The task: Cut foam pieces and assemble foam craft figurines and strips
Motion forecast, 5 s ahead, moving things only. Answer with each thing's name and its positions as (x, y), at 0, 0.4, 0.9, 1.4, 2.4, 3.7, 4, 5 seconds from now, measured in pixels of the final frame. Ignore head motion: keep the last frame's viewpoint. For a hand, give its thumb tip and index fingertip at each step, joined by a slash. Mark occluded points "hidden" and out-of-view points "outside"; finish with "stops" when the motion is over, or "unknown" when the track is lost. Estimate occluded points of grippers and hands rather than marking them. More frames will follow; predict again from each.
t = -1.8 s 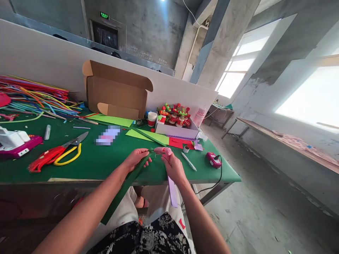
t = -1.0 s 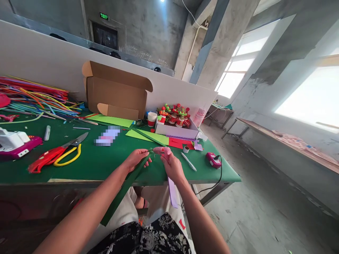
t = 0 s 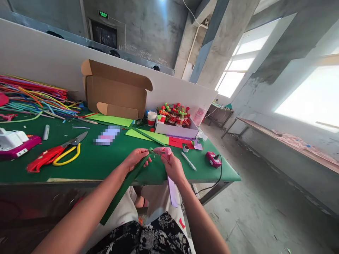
dark green strip: (124, 187) (124, 187) (127, 185) (126, 185) (125, 185) (130, 154) (125, 157) (126, 160)
long purple strip: (172, 190) (172, 190) (172, 190) (172, 190) (172, 190) (164, 146) (161, 156) (164, 155)
pink hot glue gun: (164, 152) (171, 151) (195, 157) (198, 159) (203, 163) stops
white pen: (189, 161) (189, 161) (189, 161) (189, 161) (180, 154) stops
left hand: (152, 152)/(150, 156) (152, 152)/(150, 155) (152, 151)/(148, 154) (151, 152)/(148, 155) (152, 153)/(149, 155) (152, 128)/(146, 130) (149, 131)/(145, 135) (153, 136)/(151, 139)
right hand: (162, 158)/(162, 155) (167, 153)/(167, 156) (191, 158)/(191, 163) unknown

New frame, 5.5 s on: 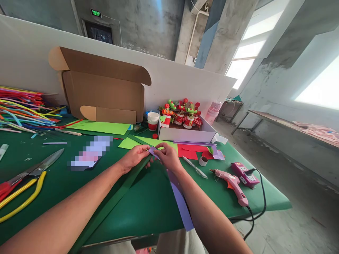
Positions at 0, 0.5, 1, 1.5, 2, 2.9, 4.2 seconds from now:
dark green strip: (115, 197) (116, 197) (115, 198) (114, 198) (112, 196) (146, 193) (149, 194)
long purple strip: (177, 190) (177, 191) (177, 191) (176, 190) (173, 164) (165, 148) (175, 140)
left hand: (156, 150)/(155, 153) (156, 151)/(155, 153) (157, 152)/(154, 154) (154, 150)/(153, 154) (145, 142)/(142, 147) (153, 145)/(151, 150) (149, 141)/(145, 146)
right hand: (153, 150)/(155, 149) (152, 149)/(155, 150) (152, 149)/(156, 151) (152, 150)/(156, 153) (156, 146)/(158, 141) (151, 145)/(153, 144) (177, 133)/(174, 134)

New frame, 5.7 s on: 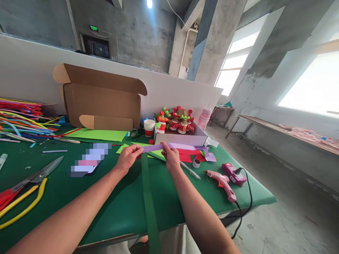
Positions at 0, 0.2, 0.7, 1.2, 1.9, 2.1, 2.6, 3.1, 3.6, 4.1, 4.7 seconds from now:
dark green strip: (148, 195) (145, 194) (135, 194) (145, 198) (152, 201) (152, 201) (153, 201) (160, 190) (160, 187) (151, 169) (129, 179)
long purple strip: (166, 146) (170, 144) (167, 145) (172, 149) (169, 152) (168, 152) (171, 152) (170, 152) (169, 151) stops
left hand: (145, 148)/(143, 152) (144, 147)/(141, 151) (140, 147)/(136, 150) (149, 151)/(145, 153) (151, 152)/(146, 157) (151, 152)/(147, 157) (147, 155)/(150, 152) (146, 153)/(147, 154) (147, 152)/(143, 153) (146, 149)/(142, 153) (149, 154)/(142, 158)
right hand: (162, 141)/(161, 144) (171, 138)/(171, 141) (192, 135)/(191, 140) (148, 150)/(148, 153) (147, 151)/(150, 156) (148, 151)/(151, 156) (152, 149)/(156, 154) (150, 149)/(152, 154) (149, 150)/(149, 154) (146, 155)/(149, 157) (145, 154)/(149, 157)

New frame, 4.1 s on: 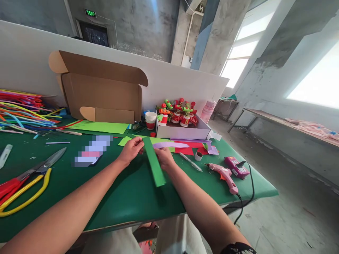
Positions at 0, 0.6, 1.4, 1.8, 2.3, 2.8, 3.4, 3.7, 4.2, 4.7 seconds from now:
dark green strip: (153, 161) (132, 170) (144, 173) (144, 171) (145, 172) (147, 173) (147, 172) (147, 172) (131, 155) (123, 160)
long purple strip: (171, 145) (169, 144) (164, 137) (164, 137) (164, 137) (164, 137) (164, 137) (164, 138) (160, 141) (158, 144)
left hand: (148, 142)/(144, 145) (151, 147)/(143, 150) (150, 141)/(146, 145) (149, 141)/(146, 144) (150, 141)/(147, 144) (150, 142)/(147, 144) (150, 141)/(148, 144) (151, 142)/(147, 146) (137, 135)/(135, 136) (124, 131)/(121, 113)
right hand: (147, 147)/(150, 149) (146, 146)/(150, 149) (150, 141)/(150, 146) (147, 144)/(149, 147) (147, 144)/(150, 149) (144, 145)/(148, 152) (148, 143)/(151, 148) (149, 143)/(151, 146) (148, 149)/(149, 150) (153, 154)/(154, 156)

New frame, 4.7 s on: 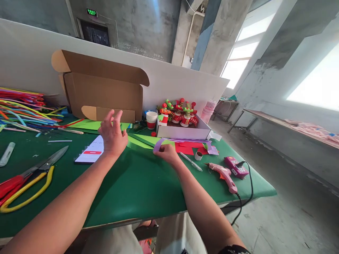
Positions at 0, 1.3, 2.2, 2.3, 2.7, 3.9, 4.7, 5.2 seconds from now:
dark green strip: (124, 159) (116, 148) (112, 152) (112, 153) (107, 165) (112, 161) (135, 144) (136, 145)
long purple strip: (158, 144) (151, 140) (151, 141) (151, 141) (156, 142) (168, 142) (165, 174) (160, 186)
left hand: (126, 130)/(123, 113) (150, 147)/(147, 150) (152, 147)/(150, 147) (151, 147)/(150, 147) (150, 147)/(152, 150) (148, 145)/(156, 145) (152, 145)/(150, 146) (151, 145)/(148, 149)
right hand: (154, 153)/(155, 155) (147, 150)/(152, 153) (147, 149)/(150, 151) (148, 149)/(151, 151) (150, 147)/(153, 149) (153, 142)/(155, 145) (151, 144)/(148, 146) (149, 148)/(148, 149)

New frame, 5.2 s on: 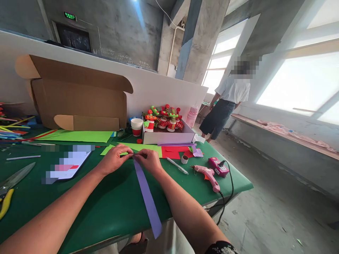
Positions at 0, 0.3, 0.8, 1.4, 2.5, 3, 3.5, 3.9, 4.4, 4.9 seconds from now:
dark green strip: (119, 153) (122, 155) (128, 154) (123, 137) (140, 144) (136, 146) (134, 146) (133, 148) (136, 149) (140, 148)
long purple strip: (147, 194) (139, 202) (126, 194) (106, 192) (106, 154) (103, 153) (95, 161) (95, 162) (90, 167) (91, 166)
left hand: (135, 152)/(133, 156) (135, 154)/(132, 158) (134, 150)/(132, 154) (139, 159)/(136, 164) (132, 151)/(131, 155) (133, 153)/(131, 158) (137, 154)/(132, 156) (137, 154)/(131, 155) (133, 154)/(136, 155) (130, 154)/(137, 154)
right hand: (134, 156)/(133, 157) (134, 158)/(133, 160) (139, 154)/(139, 156) (137, 151)/(138, 154) (135, 153)/(141, 155) (134, 154)/(137, 156) (131, 155)/(133, 159) (132, 154)/(133, 158) (134, 153)/(136, 156) (139, 153)/(137, 153)

